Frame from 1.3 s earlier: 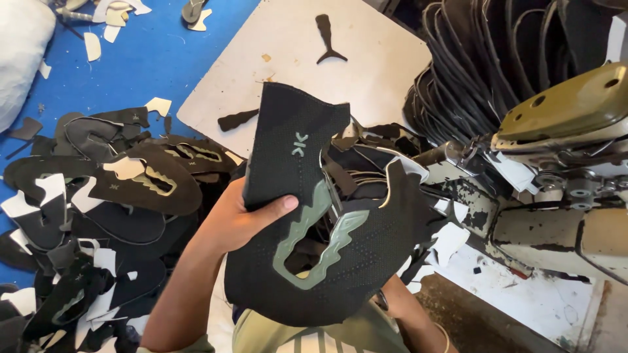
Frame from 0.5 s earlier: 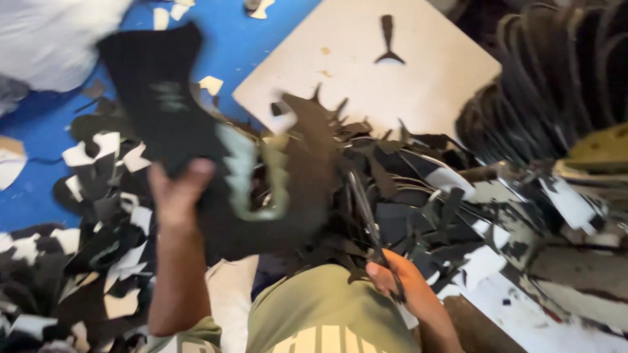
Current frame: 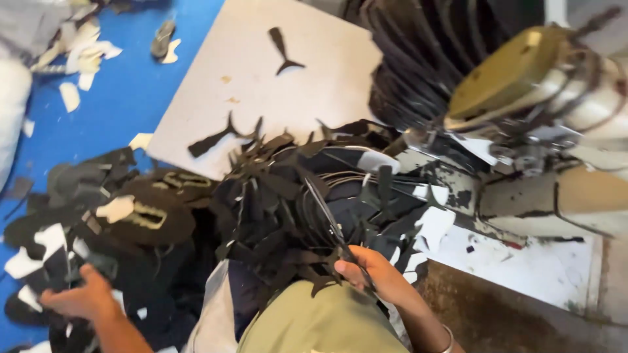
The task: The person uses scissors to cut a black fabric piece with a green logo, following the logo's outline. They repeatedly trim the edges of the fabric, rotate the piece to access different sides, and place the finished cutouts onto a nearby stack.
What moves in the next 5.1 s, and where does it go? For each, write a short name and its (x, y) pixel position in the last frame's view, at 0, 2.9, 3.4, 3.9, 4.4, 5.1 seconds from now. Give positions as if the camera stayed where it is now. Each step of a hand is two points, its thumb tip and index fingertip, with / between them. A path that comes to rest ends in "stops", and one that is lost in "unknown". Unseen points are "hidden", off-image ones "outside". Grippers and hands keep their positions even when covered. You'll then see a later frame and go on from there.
metal scissors: (339, 235) (462, 223) (411, 191) (370, 92) (398, 176) (396, 183)
bunch of black shoe uppers: hidden hidden (308, 171) (295, 126) (315, 105) (315, 105)
right hand: (339, 262)/(347, 271) (392, 233)/(418, 216) (366, 169)/(342, 128) (354, 107)/(356, 124) (386, 196)/(385, 205) (385, 206)/(389, 214)

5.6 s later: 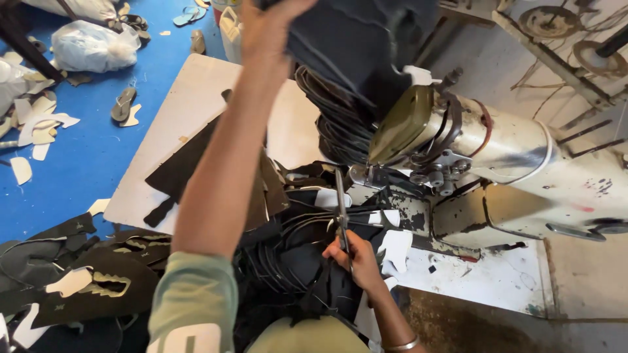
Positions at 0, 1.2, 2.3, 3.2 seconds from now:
metal scissors: (343, 221) (321, 136) (355, 240) (303, 257)
bunch of black shoe uppers: (353, 44) (238, 206) (239, 190) hidden
bunch of black shoe uppers: hidden (348, 85) (368, 73) (100, 208)
left hand: (308, 3)/outside (283, 214)/(285, 187) (343, 73)/(331, 80) (122, 233)/(29, 175)
right hand: (331, 246)/(334, 250) (310, 191)/(302, 167) (344, 261)/(352, 260) (250, 274)/(288, 199)

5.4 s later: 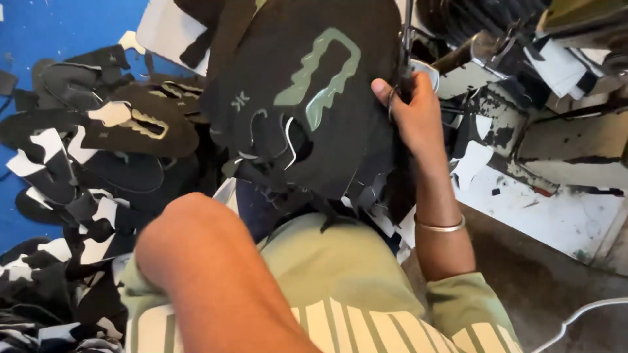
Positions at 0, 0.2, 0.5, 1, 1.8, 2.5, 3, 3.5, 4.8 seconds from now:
metal scissors: (404, 69) (406, 66) (429, 75) (467, 113) (431, 133) (370, 118) (367, 109) (364, 99) (368, 129)
bunch of black shoe uppers: (309, 108) (308, 112) (327, 99) outside stops
black shoe upper with green logo: (314, 88) (317, 91) (333, 85) (340, 74) (299, 22) outside (302, 1) (305, 2) (337, 31)
right hand: (376, 87)/(394, 92) (380, 93)/(396, 91) (399, 100)/(421, 104) (445, 131)/(442, 128) (410, 166)/(403, 168) (367, 171)/(352, 150) unknown

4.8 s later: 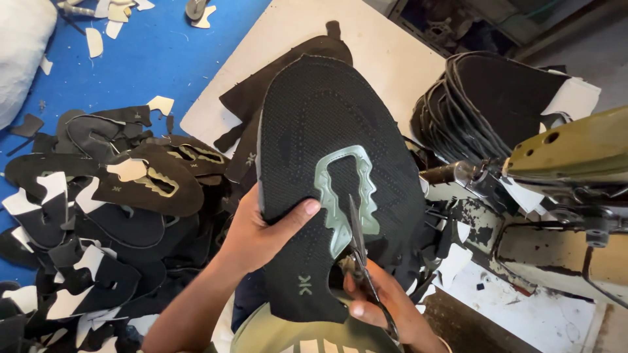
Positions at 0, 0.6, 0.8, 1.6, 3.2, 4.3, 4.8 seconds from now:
metal scissors: (360, 257) (356, 255) (357, 254) (366, 250) (372, 230) hidden hidden
black shoe upper with green logo: (341, 191) (349, 201) (353, 199) (361, 201) (370, 207) (380, 221) (377, 230)
left hand: (311, 205)/(310, 185) (316, 219)/(315, 200) (322, 222)/(323, 201) (328, 212)/(325, 183) (334, 201)/(335, 168) (343, 235)/(345, 175) (338, 242)/(345, 197)
right hand: (355, 298)/(348, 283) (346, 298)/(349, 289) (349, 296)/(349, 288) (357, 290)/(351, 280) (371, 276)/(351, 245) unknown

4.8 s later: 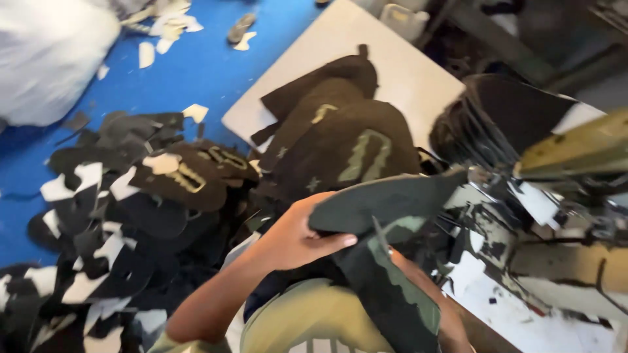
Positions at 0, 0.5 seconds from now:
black shoe upper with green logo: (388, 235) (409, 245)
left hand: (352, 244)/(360, 204) (363, 253)/(366, 221)

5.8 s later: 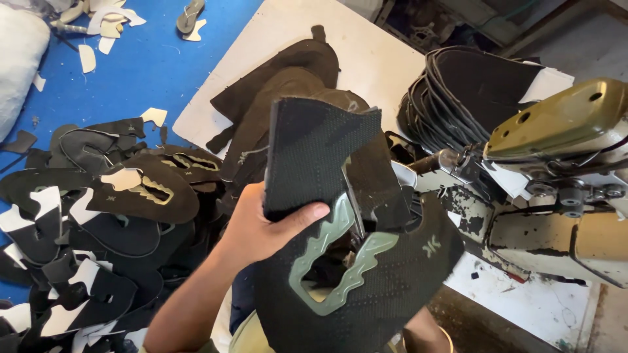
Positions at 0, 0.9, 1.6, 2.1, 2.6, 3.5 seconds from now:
metal scissors: hidden (370, 244) (378, 251) (356, 231) (364, 217) (375, 246)
black shoe upper with green logo: (339, 240) (122, 182) hidden hidden hidden hidden
black shoe upper with green logo: hidden (326, 165) (277, 127) (300, 152) (310, 162) (333, 179)
left hand: (319, 212)/(317, 200) (217, 161)/(169, 136) (265, 170)/(261, 140) (322, 212)/(314, 186) (332, 222)/(326, 196) (333, 222)/(331, 205)

